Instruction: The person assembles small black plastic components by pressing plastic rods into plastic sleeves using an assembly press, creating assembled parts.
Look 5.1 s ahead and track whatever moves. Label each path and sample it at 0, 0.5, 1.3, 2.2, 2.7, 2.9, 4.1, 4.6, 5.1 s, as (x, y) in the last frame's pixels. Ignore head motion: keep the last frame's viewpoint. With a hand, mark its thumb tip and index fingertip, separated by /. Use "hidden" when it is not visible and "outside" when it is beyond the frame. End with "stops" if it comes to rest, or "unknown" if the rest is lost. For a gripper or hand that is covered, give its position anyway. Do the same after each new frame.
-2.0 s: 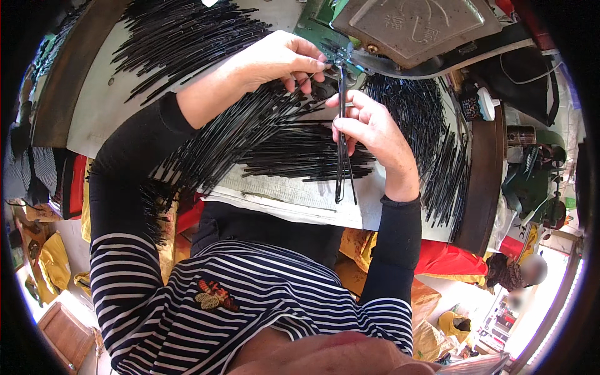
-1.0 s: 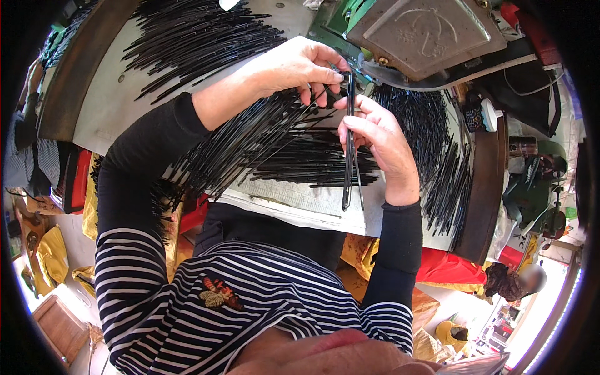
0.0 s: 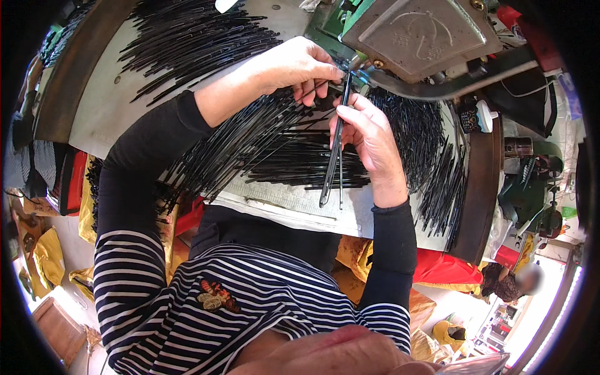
folded black rib assembly: (337, 139) (341, 141) (333, 141) (357, 136) (400, 179) (434, 194) hidden hidden hidden
long thin black rod: (286, 128) (289, 132) (291, 132) (340, 150) (396, 187) hidden hidden hidden hidden
short black rod: hidden hidden hidden hidden hidden hidden hidden (319, 118) (331, 119)
left hand: (345, 75)/(334, 82) (346, 76)/(339, 81) (344, 77)/(335, 89) (347, 77)/(335, 85) (339, 104)/(327, 107) (330, 99)/(319, 100) (301, 98)/(296, 96) (304, 115)/(301, 111) (322, 123)/(320, 114)
right hand: (343, 107)/(336, 106) (347, 99)/(342, 99) (342, 92)/(336, 96) (348, 89)/(339, 94) (395, 136)/(388, 145) (443, 151)/(435, 154) (411, 156)/(415, 149) (389, 147)/(390, 135) (348, 119)/(342, 117)

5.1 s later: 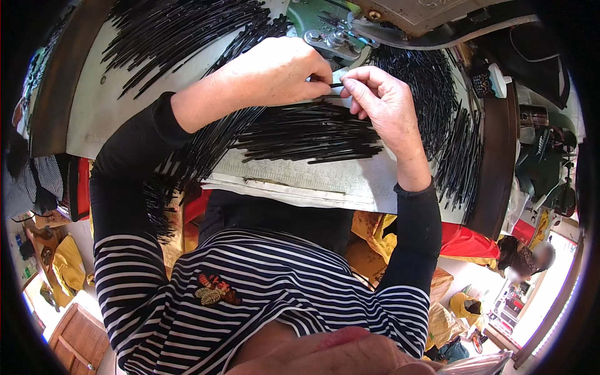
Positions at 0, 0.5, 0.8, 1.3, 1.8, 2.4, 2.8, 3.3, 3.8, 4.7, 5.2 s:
short black rod: (330, 85) (318, 79) (318, 77) (315, 82) (299, 74) (282, 71) (295, 59) (305, 59) (307, 58) (327, 50) (354, 60)
thin black hooked wire: hidden hidden hidden hidden hidden hidden (354, 52) (351, 67) (350, 62) (352, 56) (377, 55)
left hand: (320, 90)/(318, 80) (323, 88)/(317, 79) (322, 87)/(317, 75) (324, 78)/(314, 84) (324, 65)/(314, 72) (316, 62)/(305, 70) (318, 49)/(308, 60) (330, 46)/(323, 54) (331, 45)/(325, 50) (334, 32)/(327, 39) (344, 45)/(334, 56)
right hand: (348, 83)/(342, 81) (337, 81)/(338, 71) (334, 78)/(339, 70) (339, 88)/(342, 70) (427, 111)/(430, 114) (429, 95)/(428, 93) (351, 56)/(354, 56) (354, 79)/(344, 67) (356, 75)/(346, 66) (356, 63)/(346, 56) (393, 56)/(384, 45)

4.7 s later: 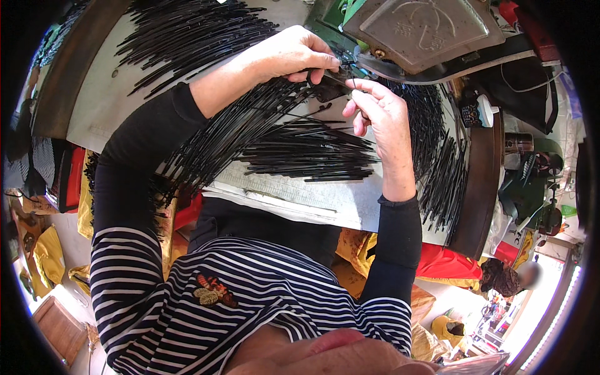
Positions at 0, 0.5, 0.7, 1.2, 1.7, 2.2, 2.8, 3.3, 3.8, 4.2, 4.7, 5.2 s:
short black rod: (333, 79) (356, 90) (354, 117) (357, 109) (361, 111) (366, 114) (332, 130) (341, 130) (345, 130) (344, 129) (344, 133) (324, 96)
thin black hooked wire: (354, 86) (377, 87) (367, 90) hidden hidden hidden (335, 83) (345, 82) (348, 81) (346, 83) (341, 91) hidden
long black channel rod: hidden hidden hidden hidden hidden hidden (259, 105) (274, 106) stops
left hand: (342, 63)/(334, 68) (350, 76)/(338, 85) (346, 106)/(335, 103) (254, 106)/(245, 103) (231, 48)/(227, 48) (228, 51)/(223, 50) (316, 69)/(321, 52) (336, 73)/(341, 58) (339, 74)/(346, 60) (337, 73)/(339, 61) (339, 72)/(330, 78) (342, 75)/(333, 77)
right hand: (358, 93)/(349, 86) (391, 89)/(384, 78) (388, 90)/(378, 82) (400, 88)/(388, 80) unknown

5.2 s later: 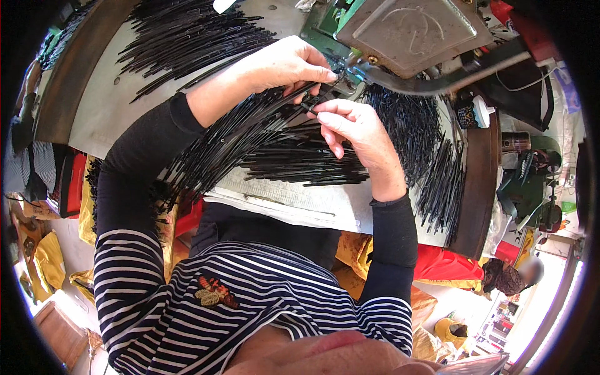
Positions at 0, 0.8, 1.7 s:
short black rod: (321, 101) (352, 90) (355, 76)
long black channel rod: (274, 109) (302, 84) (296, 63)
left hand: (337, 80)/(329, 83) (331, 89)/(315, 94) (334, 66)/(325, 74)
right hand: (323, 115)/(312, 117) (372, 89)/(358, 86) (389, 85)/(374, 80)

